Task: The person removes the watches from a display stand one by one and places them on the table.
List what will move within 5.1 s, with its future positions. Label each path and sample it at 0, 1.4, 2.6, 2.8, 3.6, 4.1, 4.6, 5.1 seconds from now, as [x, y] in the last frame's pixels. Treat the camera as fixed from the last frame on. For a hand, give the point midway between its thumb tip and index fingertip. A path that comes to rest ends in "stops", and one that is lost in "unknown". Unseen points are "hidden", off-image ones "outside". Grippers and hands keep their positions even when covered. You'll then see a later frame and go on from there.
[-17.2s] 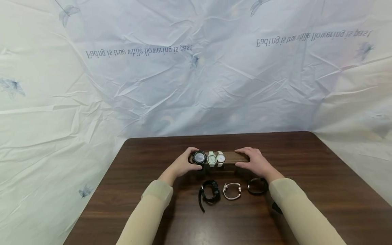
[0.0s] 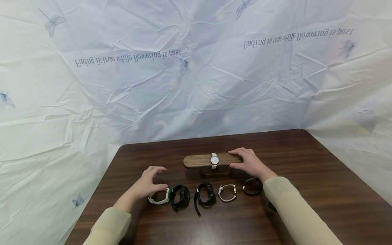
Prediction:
left hand: [166, 179] [186, 161] [204, 157] [208, 158] [217, 161] [217, 161] [217, 161] [210, 162]

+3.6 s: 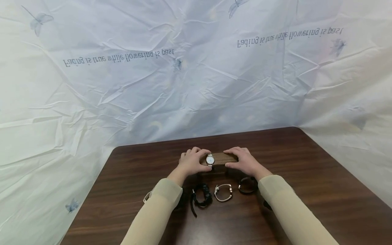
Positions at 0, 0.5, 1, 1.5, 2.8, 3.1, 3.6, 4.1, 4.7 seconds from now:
white round-faced analog watch: [210, 160] [210, 160] [208, 160] [202, 160] [189, 162] [187, 161] [185, 162] stops
left hand: [212, 161] [212, 161] [212, 161] [205, 162] [193, 163] [190, 163] [188, 164] stops

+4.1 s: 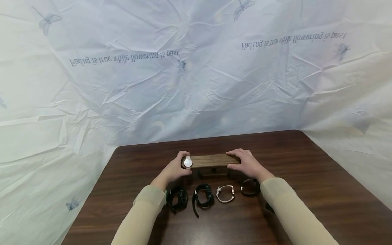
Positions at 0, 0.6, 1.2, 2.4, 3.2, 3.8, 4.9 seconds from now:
white round-faced analog watch: [187, 163] [185, 161] [187, 161] [176, 161] [166, 164] [159, 169] [146, 181]
left hand: [191, 164] [188, 163] [190, 163] [178, 163] [168, 166] [161, 171] [147, 184]

